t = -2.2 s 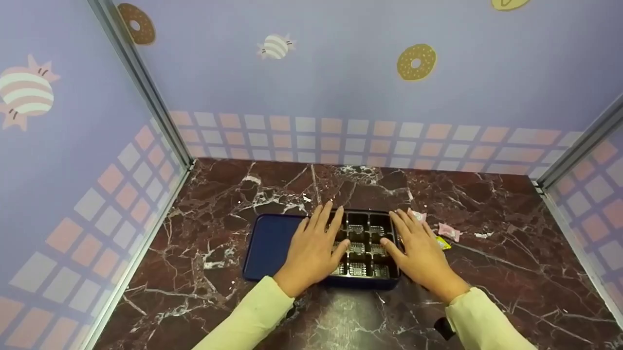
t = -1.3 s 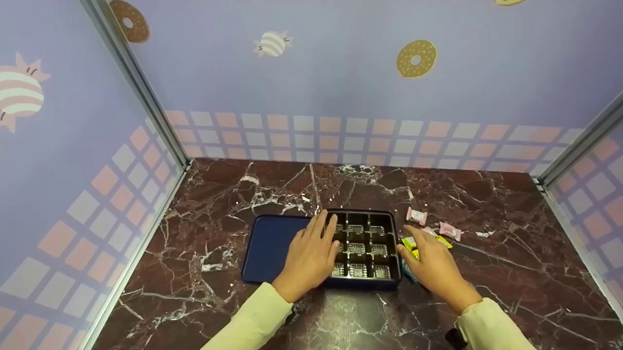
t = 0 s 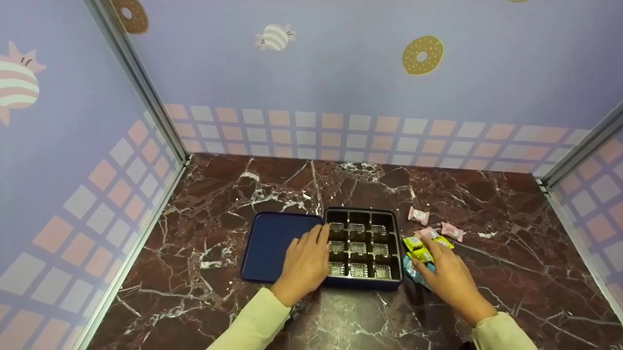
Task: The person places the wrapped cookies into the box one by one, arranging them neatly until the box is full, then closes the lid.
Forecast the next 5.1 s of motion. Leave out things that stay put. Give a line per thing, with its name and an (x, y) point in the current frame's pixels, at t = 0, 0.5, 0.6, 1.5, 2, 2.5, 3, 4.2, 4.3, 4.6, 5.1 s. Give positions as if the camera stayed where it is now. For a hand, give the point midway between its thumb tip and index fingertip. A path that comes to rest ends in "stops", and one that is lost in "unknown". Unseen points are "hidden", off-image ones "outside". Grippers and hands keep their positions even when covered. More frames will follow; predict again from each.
blue wrapped cookie: hidden (427, 274) (427, 274) (427, 274) (427, 274) (428, 275) (429, 276) (433, 269) (433, 268) (432, 265) (428, 261)
right hand: (413, 242) (417, 250) (419, 252) (422, 268) (424, 271) (423, 272) (422, 272) (427, 267) (427, 265) (426, 261) (419, 256)

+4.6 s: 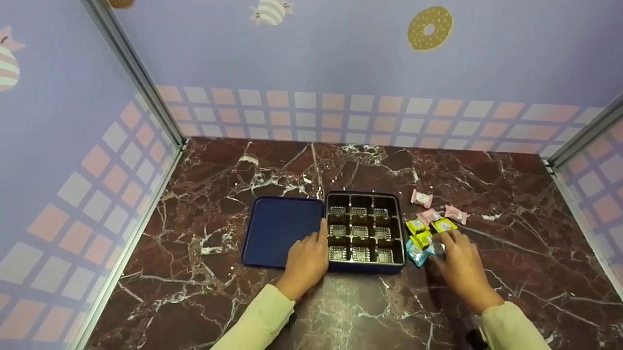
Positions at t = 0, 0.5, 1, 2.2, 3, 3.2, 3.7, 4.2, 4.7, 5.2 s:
blue wrapped cookie: (436, 249) (431, 245) (427, 240) (417, 233) (405, 230) (402, 230) (394, 227) (390, 226) (386, 227) (384, 228)
right hand: (429, 245) (422, 240) (418, 235) (408, 227) (397, 225) (394, 225) (389, 224) (387, 224) stops

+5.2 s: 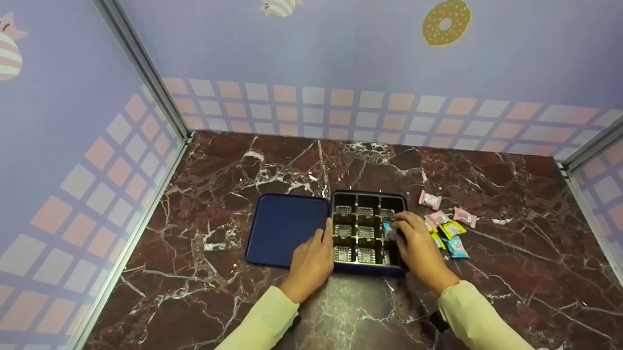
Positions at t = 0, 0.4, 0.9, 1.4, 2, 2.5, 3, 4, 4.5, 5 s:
right hand: (390, 227) (388, 227) (392, 227) (396, 229) (404, 230) (417, 235) (421, 249) (413, 254) stops

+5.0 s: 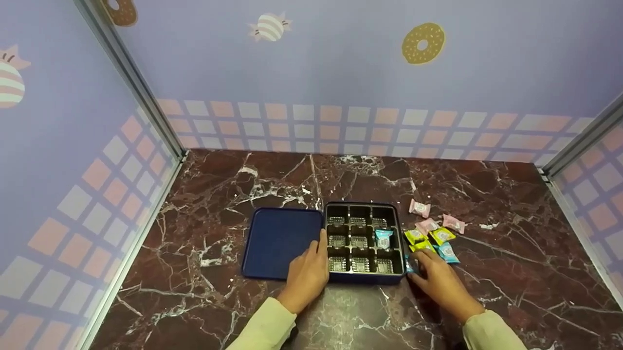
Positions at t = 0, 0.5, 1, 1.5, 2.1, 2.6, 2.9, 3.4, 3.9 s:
blue wrapped cookie: (412, 264) (415, 265) (419, 261) (419, 254) (412, 247) (408, 242) (404, 243) (401, 243) (395, 240)
right hand: (405, 262) (409, 262) (413, 257) (414, 250) (407, 245) (405, 245) (401, 241) (398, 241) (392, 239)

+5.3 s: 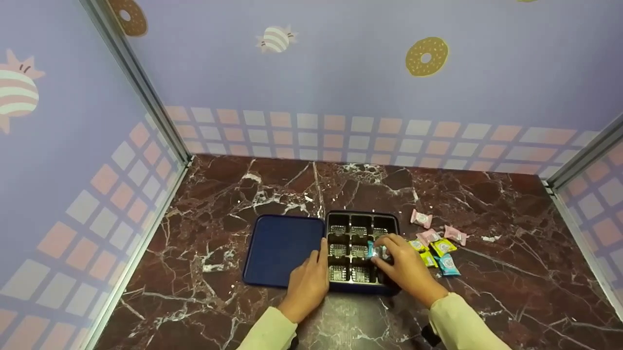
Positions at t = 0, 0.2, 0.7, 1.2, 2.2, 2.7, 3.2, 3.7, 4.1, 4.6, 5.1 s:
blue wrapped cookie: (376, 251) (372, 250) (366, 246) (363, 246) (360, 246) stops
right hand: (369, 248) (365, 248) (360, 244) stops

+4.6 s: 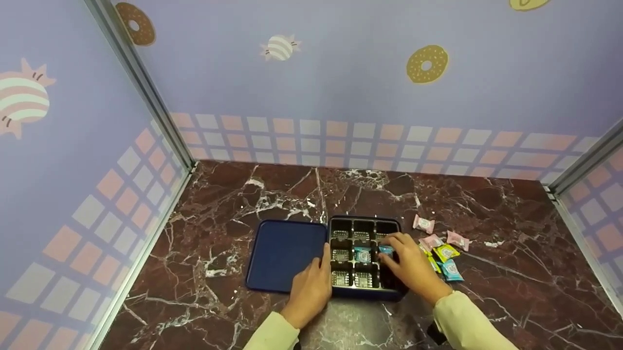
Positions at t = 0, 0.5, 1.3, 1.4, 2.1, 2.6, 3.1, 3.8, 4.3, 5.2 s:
right hand: (376, 246) (381, 245) (390, 243) (390, 242) (397, 244) (403, 248) (412, 249) (425, 256) (434, 262) (437, 265)

